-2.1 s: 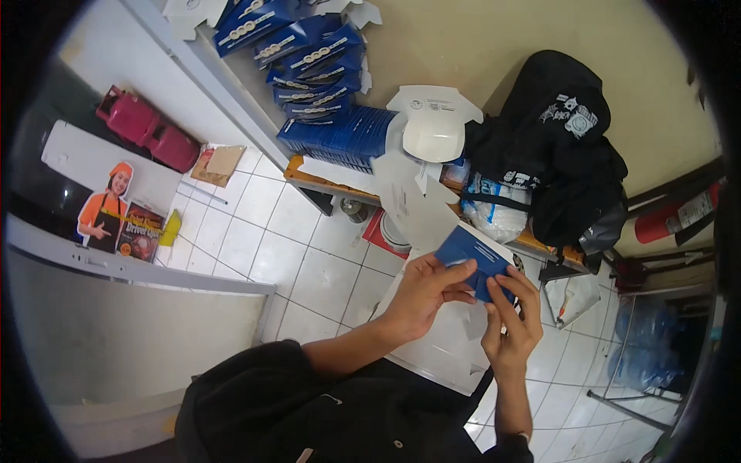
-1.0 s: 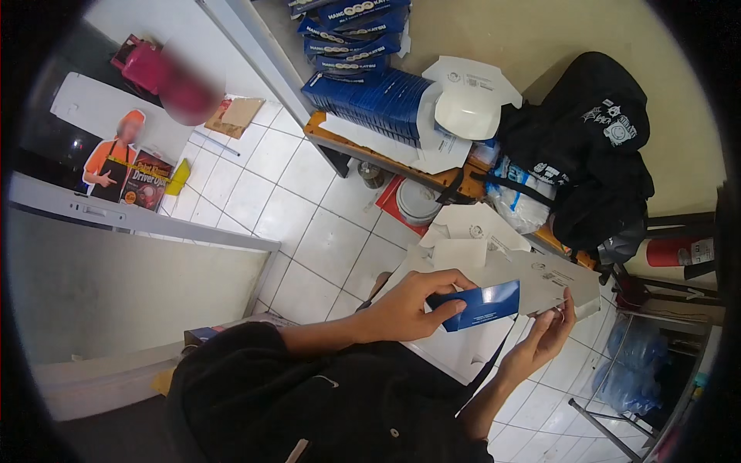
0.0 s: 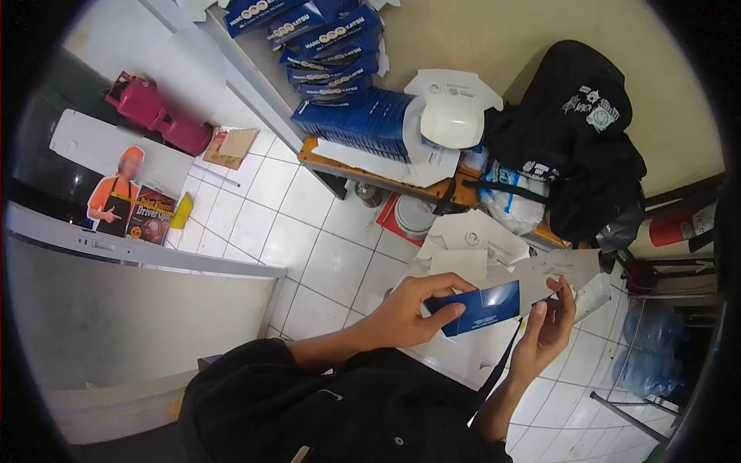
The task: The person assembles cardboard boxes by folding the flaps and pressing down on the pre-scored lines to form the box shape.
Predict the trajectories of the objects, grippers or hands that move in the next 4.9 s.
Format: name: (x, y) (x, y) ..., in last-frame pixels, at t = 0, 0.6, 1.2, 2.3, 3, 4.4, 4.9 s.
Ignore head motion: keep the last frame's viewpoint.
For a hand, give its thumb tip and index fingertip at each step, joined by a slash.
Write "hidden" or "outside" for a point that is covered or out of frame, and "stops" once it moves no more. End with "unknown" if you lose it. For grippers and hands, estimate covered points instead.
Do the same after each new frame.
blue and white cardboard food box: (500, 289) (507, 287) (491, 286) (492, 289) (545, 245) (493, 282) (492, 279)
left hand: (464, 310)/(474, 292) (483, 304)/(491, 288) (477, 296)/(483, 282) (484, 291)/(493, 280) (448, 163)/(446, 111) (446, 282)/(463, 266) (451, 285)/(465, 271)
right hand: (540, 301)/(563, 279) (545, 295)/(562, 272) (511, 295)/(529, 278) (507, 297)/(518, 279) (551, 319)/(578, 276) (467, 299)/(476, 274) (476, 297)/(483, 280)

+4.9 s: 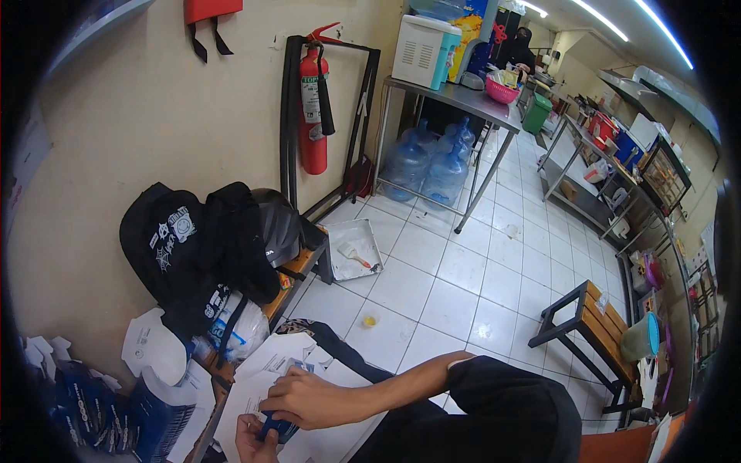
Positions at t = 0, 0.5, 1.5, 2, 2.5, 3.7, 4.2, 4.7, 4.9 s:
blue and white cardboard food box: (272, 399) (259, 405) (262, 404) (265, 405) (227, 413) (157, 353) (159, 360) stops
blue and white cardboard food box: (330, 434) (330, 434) (330, 434) (330, 434) (330, 434) (330, 434) (330, 434) (296, 403) (292, 404)
left hand: (274, 431)/(263, 419) (274, 428)/(261, 422) (256, 420)/(244, 408) (274, 425)/(258, 415) (262, 438)/(232, 424) (184, 388)/(182, 380) (205, 394)/(178, 389) (305, 447)/(276, 455) (314, 442)/(279, 446)
right hand: (281, 420)/(269, 410) (289, 423)/(276, 418) (279, 412)/(264, 406) (285, 416)/(271, 412) (280, 405)/(263, 375) (330, 347)/(327, 333) (346, 357)/(343, 343) (346, 398)/(354, 363) (342, 404)/(347, 366)

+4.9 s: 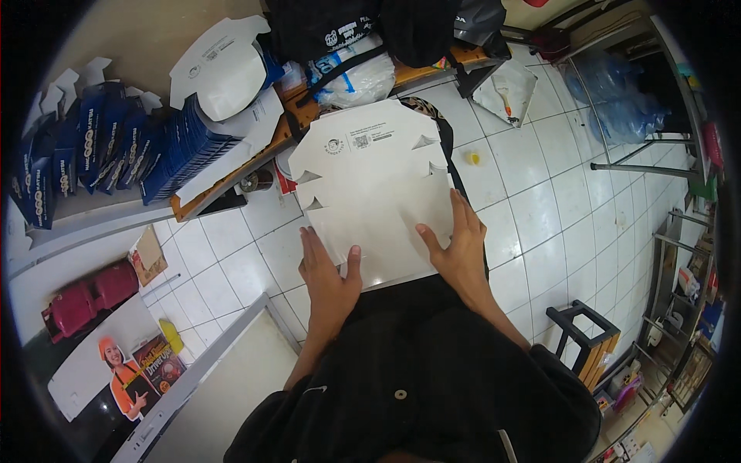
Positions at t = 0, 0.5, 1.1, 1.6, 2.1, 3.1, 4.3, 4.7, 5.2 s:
blue and white cardboard food box: (374, 197) (377, 197) (389, 190) (397, 175) (419, 103) (331, 133) (343, 201) (347, 208) (372, 122)
left hand: (356, 250)/(312, 230) (387, 252)/(357, 222) (411, 208)/(385, 177) (376, 186)/(379, 176) (298, 128)/(321, 101) (318, 131)/(328, 127) (323, 225)/(317, 211) (343, 229)/(340, 212) (209, 247)/(178, 139)
right hand: (420, 230)/(456, 193) (391, 238)/(404, 206) (427, 213)/(419, 210) (480, 207)/(454, 184) (435, 219)/(412, 201) (391, 190)/(378, 169) (380, 150)/(380, 116) (371, 210)/(368, 182) (488, 162)/(484, 87)

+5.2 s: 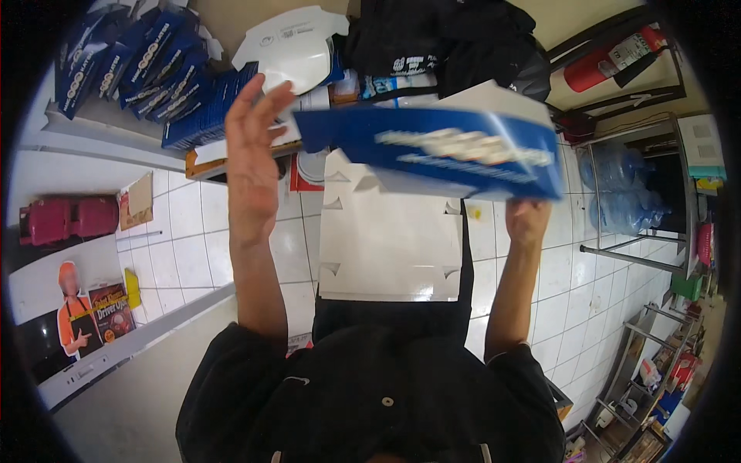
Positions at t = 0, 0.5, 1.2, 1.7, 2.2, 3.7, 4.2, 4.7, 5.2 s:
blue and white cardboard food box: (434, 148) (382, 200) (410, 195) (391, 188) (403, 184) (345, 154) (290, 49) stops
left hand: (285, 188)/(272, 86) (366, 232)/(367, 219) (364, 220)/(372, 210) (366, 207)/(364, 194) (348, 190)/(347, 160) (311, 213)/(300, 184) (239, 87)/(250, 52) (273, 100)/(283, 75) (291, 94)/(293, 82)
right hand: (511, 209)/(523, 151) (411, 200)/(414, 154) (388, 225)/(388, 206) (395, 217)/(388, 205) (402, 198)/(393, 185) (403, 240)/(426, 170) (434, 224)/(455, 175) (457, 229)/(465, 209) (457, 232)/(464, 213)

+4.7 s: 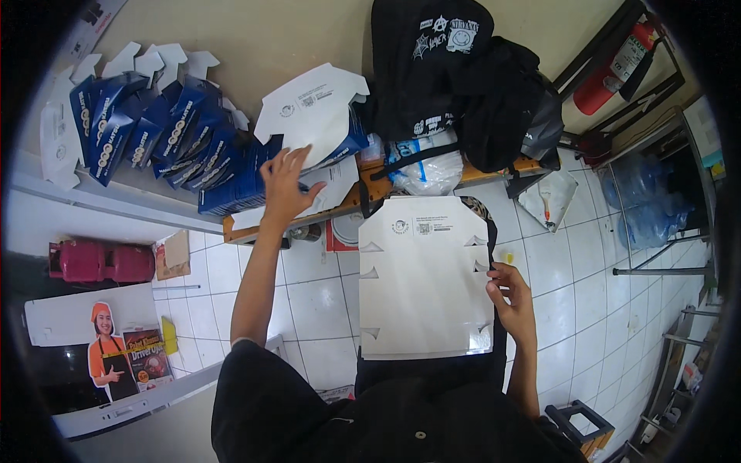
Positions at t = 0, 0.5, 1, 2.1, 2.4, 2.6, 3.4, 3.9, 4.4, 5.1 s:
blue and white cardboard food box: (425, 278) (425, 278) (425, 279) (427, 278) (429, 278) (425, 278) (465, 238) (422, 220) (415, 230) (442, 230)
left hand: (302, 174)/(308, 149) (319, 163)/(319, 151) (379, 304)/(357, 285) (426, 314)/(411, 281) (438, 332)/(433, 293) (461, 303)/(448, 272) (466, 248)/(475, 227) (449, 234)/(450, 221) (441, 231)/(442, 221) (392, 282)/(391, 253)
right hand: (487, 287)/(494, 265) (487, 290)/(493, 270) (465, 307)/(498, 285) (436, 308)/(450, 285) (447, 335)/(452, 320) (472, 322)/(466, 322) (549, 362)/(558, 287) (484, 293)/(480, 270) (477, 274)/(479, 253) (445, 311)/(452, 284)

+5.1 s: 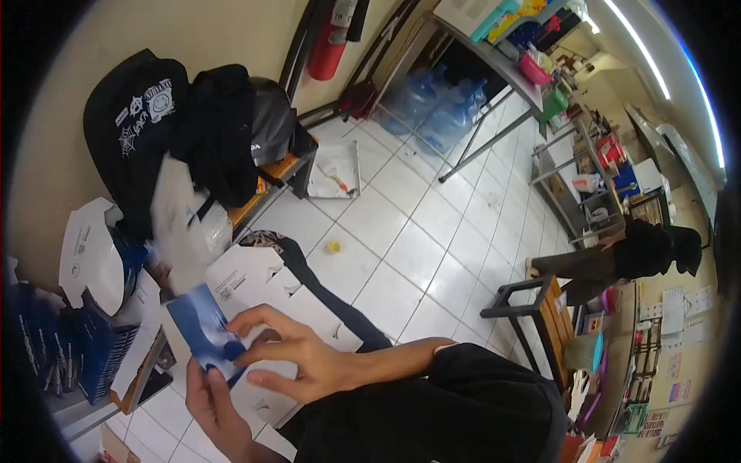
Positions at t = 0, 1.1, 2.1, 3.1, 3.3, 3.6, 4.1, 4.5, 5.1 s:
blue and white cardboard food box: (203, 307) (222, 322) (228, 346) (224, 349) (194, 356) (193, 356) (205, 348) (210, 360) (81, 250)
left hand: (210, 372)/(196, 348) (224, 386)/(221, 378) (242, 391)/(224, 368) (227, 392)/(224, 384) (222, 396)/(217, 394) (166, 416)/(151, 404) (200, 348)/(183, 335) (243, 382)/(208, 357) (89, 320)/(64, 297)
right hand: (252, 372)/(237, 347) (244, 375)/(234, 357) (245, 344)/(220, 300) (247, 386)/(222, 385) (250, 382)/(226, 383) (239, 333)/(228, 329) (233, 344)/(226, 341) (236, 360)/(228, 355) (278, 277)/(274, 257)

